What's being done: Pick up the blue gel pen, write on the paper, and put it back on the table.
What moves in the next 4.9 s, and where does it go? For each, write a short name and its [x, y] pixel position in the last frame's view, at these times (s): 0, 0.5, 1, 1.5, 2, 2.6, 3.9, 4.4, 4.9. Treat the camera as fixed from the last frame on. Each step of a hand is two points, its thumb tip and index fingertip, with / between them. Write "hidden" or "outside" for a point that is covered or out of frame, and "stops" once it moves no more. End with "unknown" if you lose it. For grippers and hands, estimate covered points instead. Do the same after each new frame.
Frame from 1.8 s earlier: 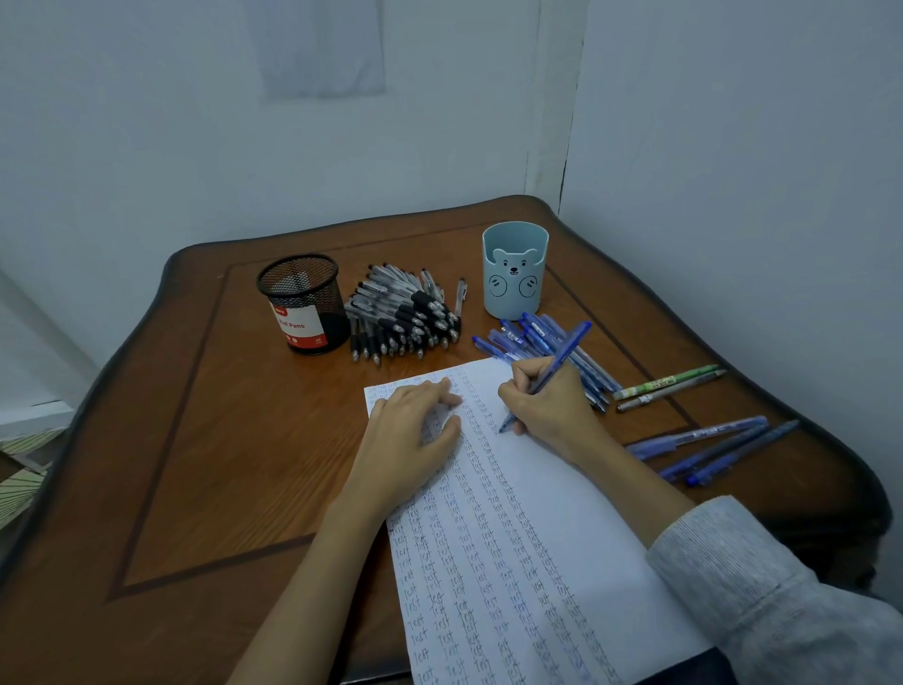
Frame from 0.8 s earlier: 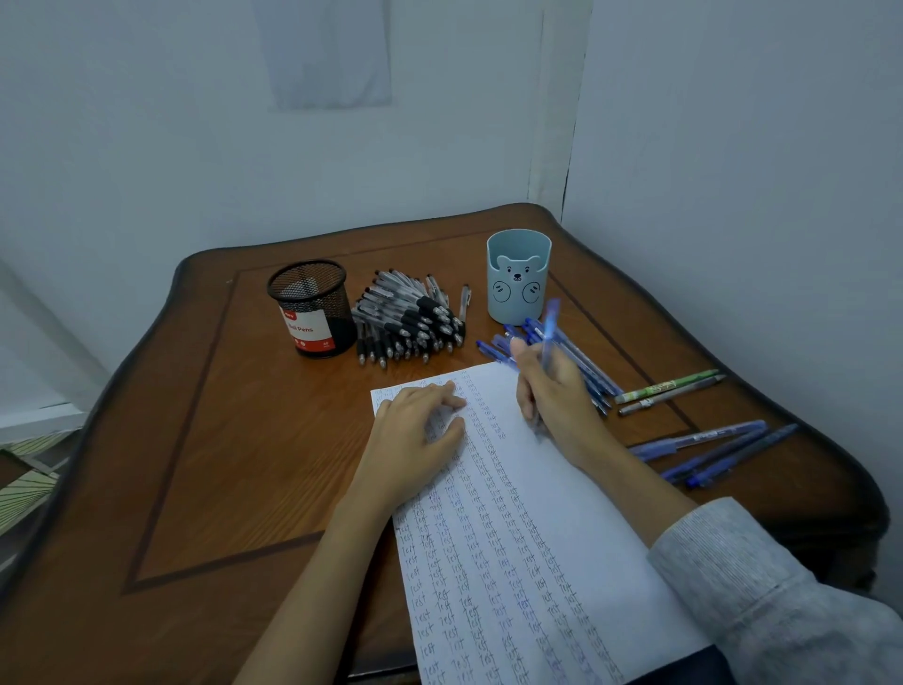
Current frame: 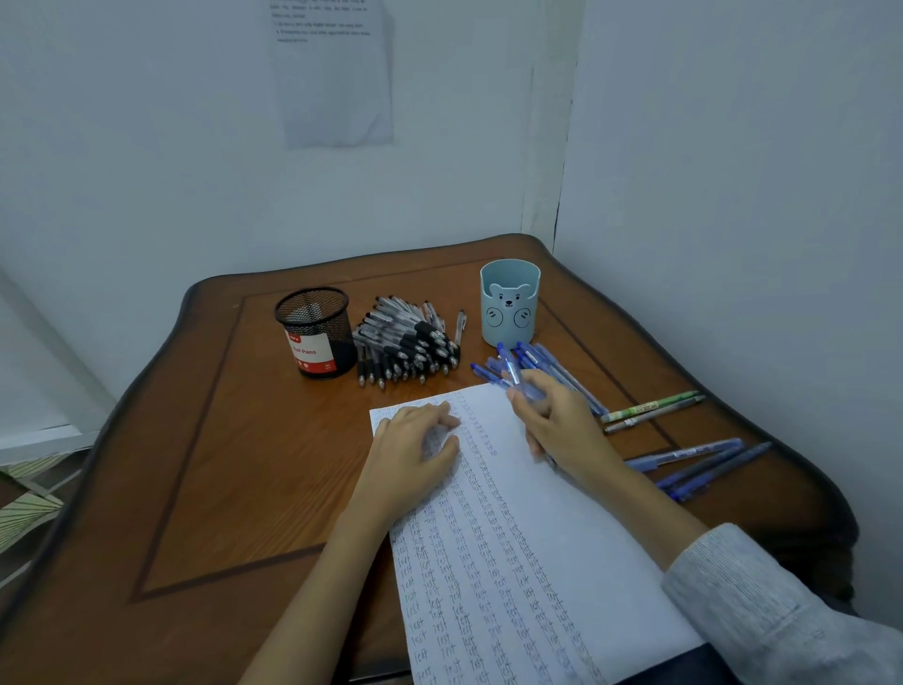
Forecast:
blue retractable gel pen: [525, 395] [549, 372] [554, 378] hidden hidden hidden hidden hidden hidden
blue gel pen with dark grip: [700, 466] [700, 466] [700, 466] [700, 466] [682, 492] [615, 391] [548, 387] [537, 401] [537, 400]
left hand: [455, 434]/[461, 418] [455, 433]/[463, 418] [464, 444]/[465, 416] [465, 451]/[464, 417] [464, 451]/[464, 418] [463, 449]/[464, 418] [460, 442]/[461, 410] stops
right hand: [510, 386]/[509, 374] [533, 364]/[546, 346] [551, 379]/[552, 369] [624, 456]/[619, 455] [647, 494]/[620, 479] [609, 328]/[602, 308] [490, 380]/[523, 407] [499, 416]/[517, 426] [502, 418]/[518, 428]

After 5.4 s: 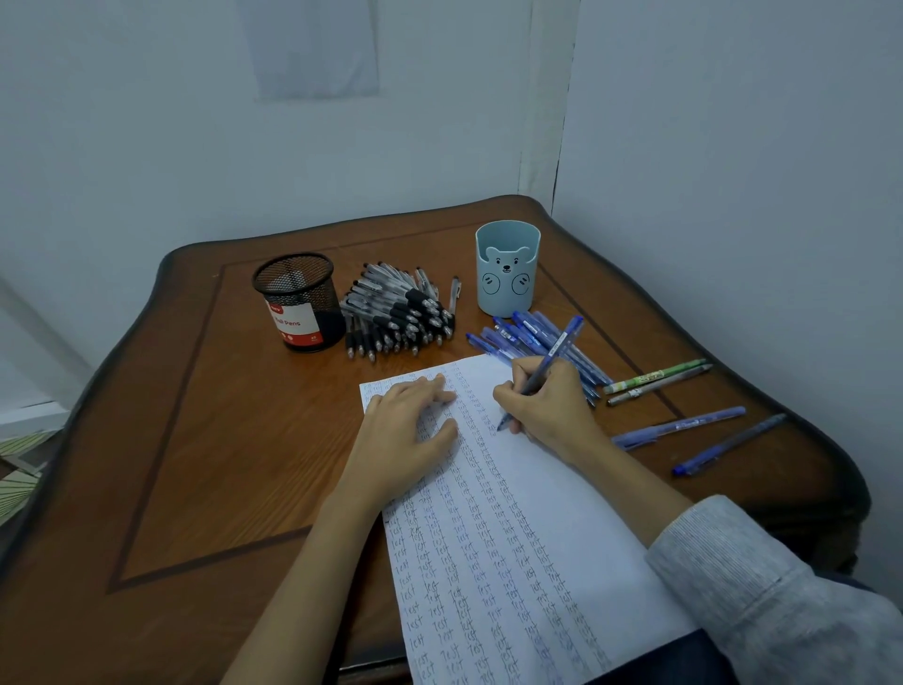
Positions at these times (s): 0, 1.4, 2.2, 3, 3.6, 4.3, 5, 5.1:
blue gel pen with dark grip: [542, 371] [526, 375] [532, 333] [549, 352] hidden hidden hidden hidden
translucent blue gel pen: [729, 443] [729, 443] [729, 443] [729, 443] [718, 452] [665, 426] [569, 422] [564, 422]
left hand: [453, 415]/[458, 386] [457, 418]/[458, 383] [456, 417]/[460, 388] [478, 427]/[468, 401] [509, 408]/[508, 382] [501, 418]/[510, 402] [449, 422]/[459, 402] [450, 423]/[459, 402]
right hand: [502, 391]/[520, 399] [497, 353]/[501, 337] [500, 346]/[524, 319] [565, 348]/[568, 342] [746, 454]/[680, 454] [619, 383]/[622, 330] [510, 379]/[523, 367] [506, 373]/[514, 366]

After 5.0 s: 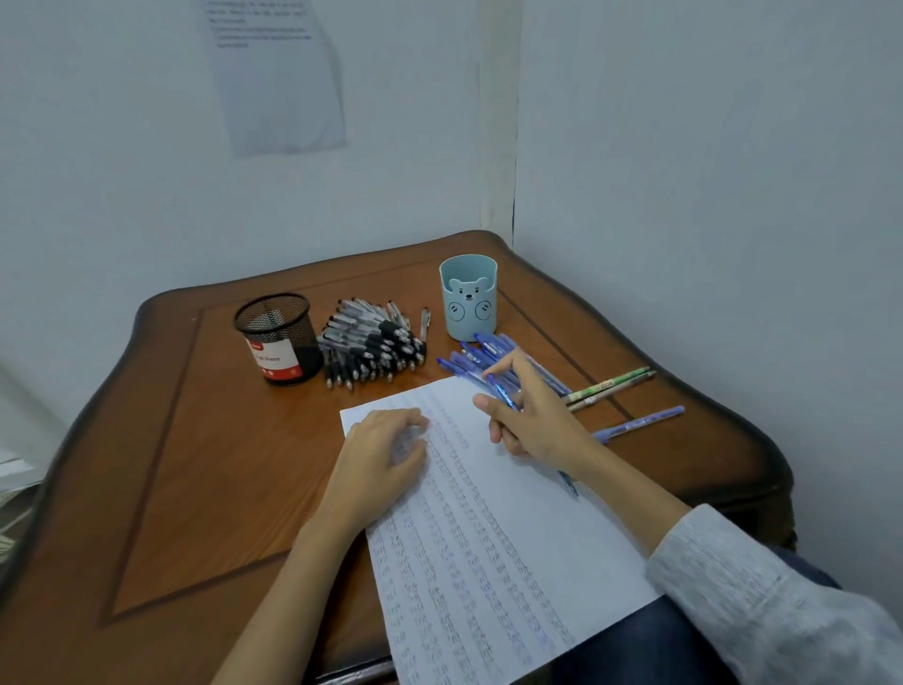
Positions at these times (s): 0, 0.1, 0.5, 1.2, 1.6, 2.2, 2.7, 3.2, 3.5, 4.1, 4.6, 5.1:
translucent blue gel pen: [533, 431] [528, 431] [493, 403] [507, 380] [502, 391] [502, 390] [503, 389] [517, 377] [501, 381] [514, 389] [524, 401] [518, 357]
right hand: [476, 395]/[487, 384] [473, 390]/[480, 383] [493, 361]/[471, 391] [451, 396]/[484, 418] [459, 410]/[480, 425] [468, 415]/[486, 426] [471, 414]/[489, 424] [469, 384]/[487, 411] [483, 364]/[476, 364] [493, 379]/[485, 383] [501, 361]/[493, 367] [505, 355]/[502, 337]

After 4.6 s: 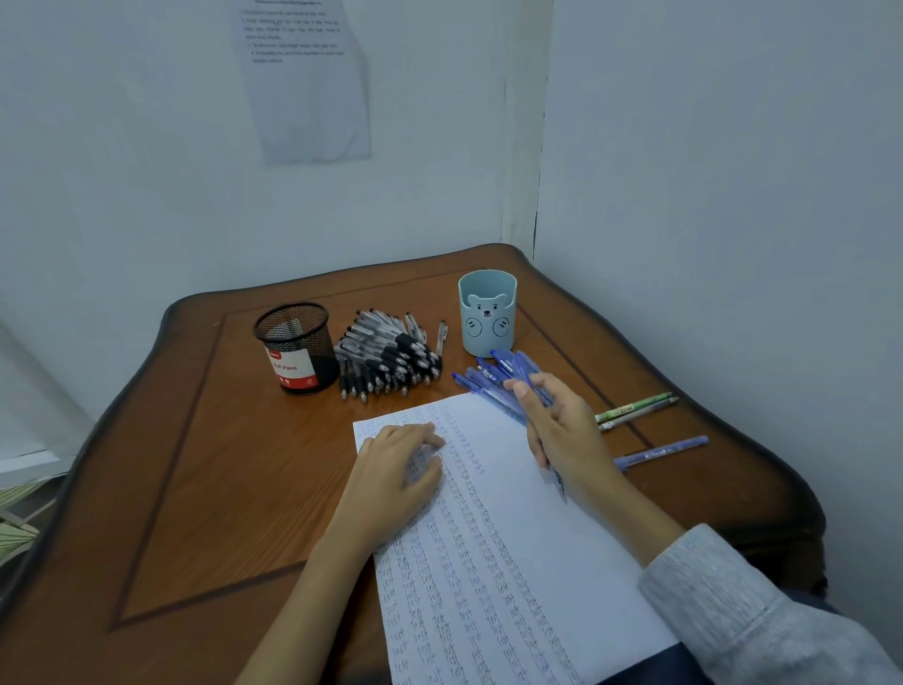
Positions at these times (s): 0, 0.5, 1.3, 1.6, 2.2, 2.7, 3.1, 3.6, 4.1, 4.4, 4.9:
translucent blue gel pen: [539, 424] [535, 376] [531, 388] hidden hidden hidden hidden hidden hidden hidden hidden
light blue stick pen: [650, 453] [650, 453] [650, 453] [650, 453] [599, 461] [497, 449] [483, 455] [536, 448] [547, 407] [527, 411] [521, 414]
translucent blue pen cap: [622, 463] [622, 463] [622, 463] [622, 463] [553, 455] [450, 448] [432, 452] [431, 428] [442, 445] stops
left hand: [439, 455]/[448, 441] [442, 460]/[451, 437] [446, 462]/[451, 435] [447, 467]/[452, 431] [454, 470]/[454, 432] [448, 452]/[456, 437] [435, 445]/[445, 447] [417, 430]/[421, 433] [429, 441]/[432, 447] stops
right hand: [517, 381]/[509, 386] [522, 374]/[519, 356] [524, 382]/[519, 373] [571, 425]/[556, 423] [564, 463]/[556, 451] [459, 448]/[460, 442] [442, 452]/[460, 455] [506, 410]/[474, 404] [500, 377]/[483, 413] [461, 416]/[499, 434] [485, 430]/[502, 444]

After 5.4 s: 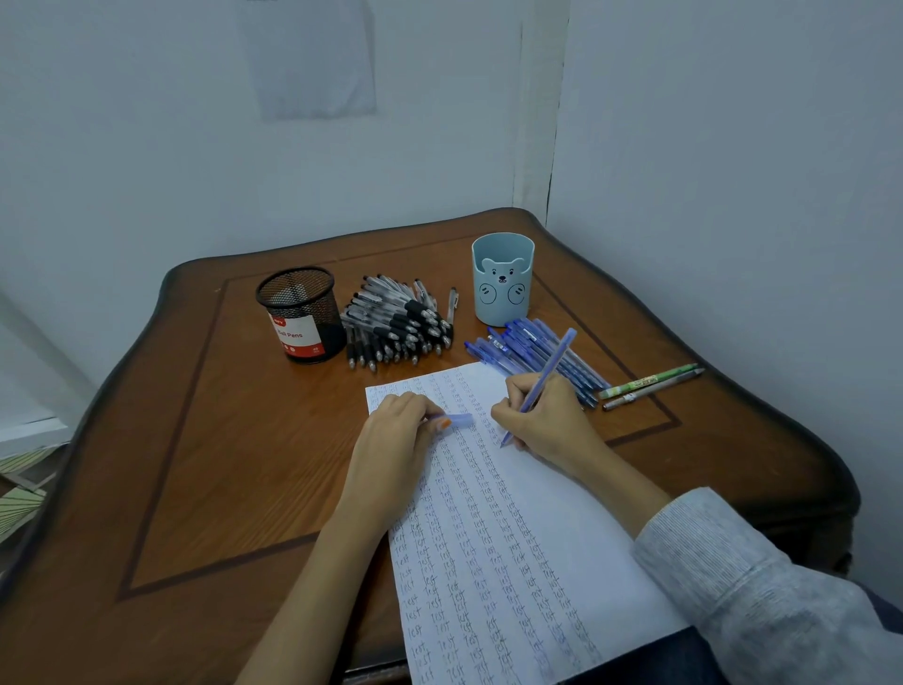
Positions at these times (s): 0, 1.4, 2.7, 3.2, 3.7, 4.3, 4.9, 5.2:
light blue stick pen: [539, 386] [559, 369] [517, 398] [494, 411] [544, 349] [552, 353] hidden hidden
translucent blue pen cap: [457, 421] [459, 411] [459, 412] [445, 405] [518, 327] hidden hidden hidden
silver-white pen: [653, 390] [653, 390] [653, 390] [653, 390] [653, 390] [642, 394] [652, 374] [567, 384]
left hand: [446, 414]/[443, 418] [443, 410]/[444, 410] [440, 414]/[447, 413] [440, 404]/[449, 383] [469, 437]/[474, 403] [472, 443]/[475, 403] stops
right hand: [502, 406]/[518, 418] [503, 355]/[523, 393] [479, 410]/[476, 401] [512, 423]/[503, 409] [542, 348]/[549, 338] [652, 388]/[636, 390] [596, 348]/[623, 374] [549, 332]/[530, 394]

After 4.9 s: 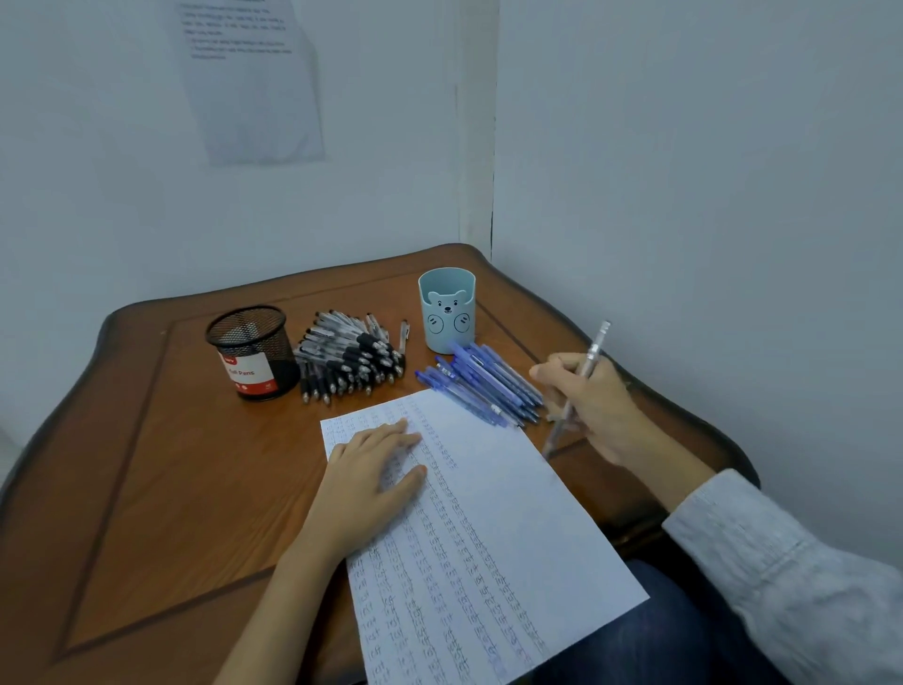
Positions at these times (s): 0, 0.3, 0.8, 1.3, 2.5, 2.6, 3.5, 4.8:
silver-white pen: [577, 387] [502, 401] [483, 409] [482, 411] outside outside hidden hidden
left hand: [424, 466]/[427, 427] [423, 466]/[426, 429] [423, 466]/[426, 430] [424, 466]/[425, 430] outside outside outside [518, 433]/[505, 423]
right hand: [530, 368]/[554, 389] [489, 355]/[474, 413] [459, 425]/[475, 436] [454, 423]/[476, 435] outside outside outside [598, 400]/[578, 384]

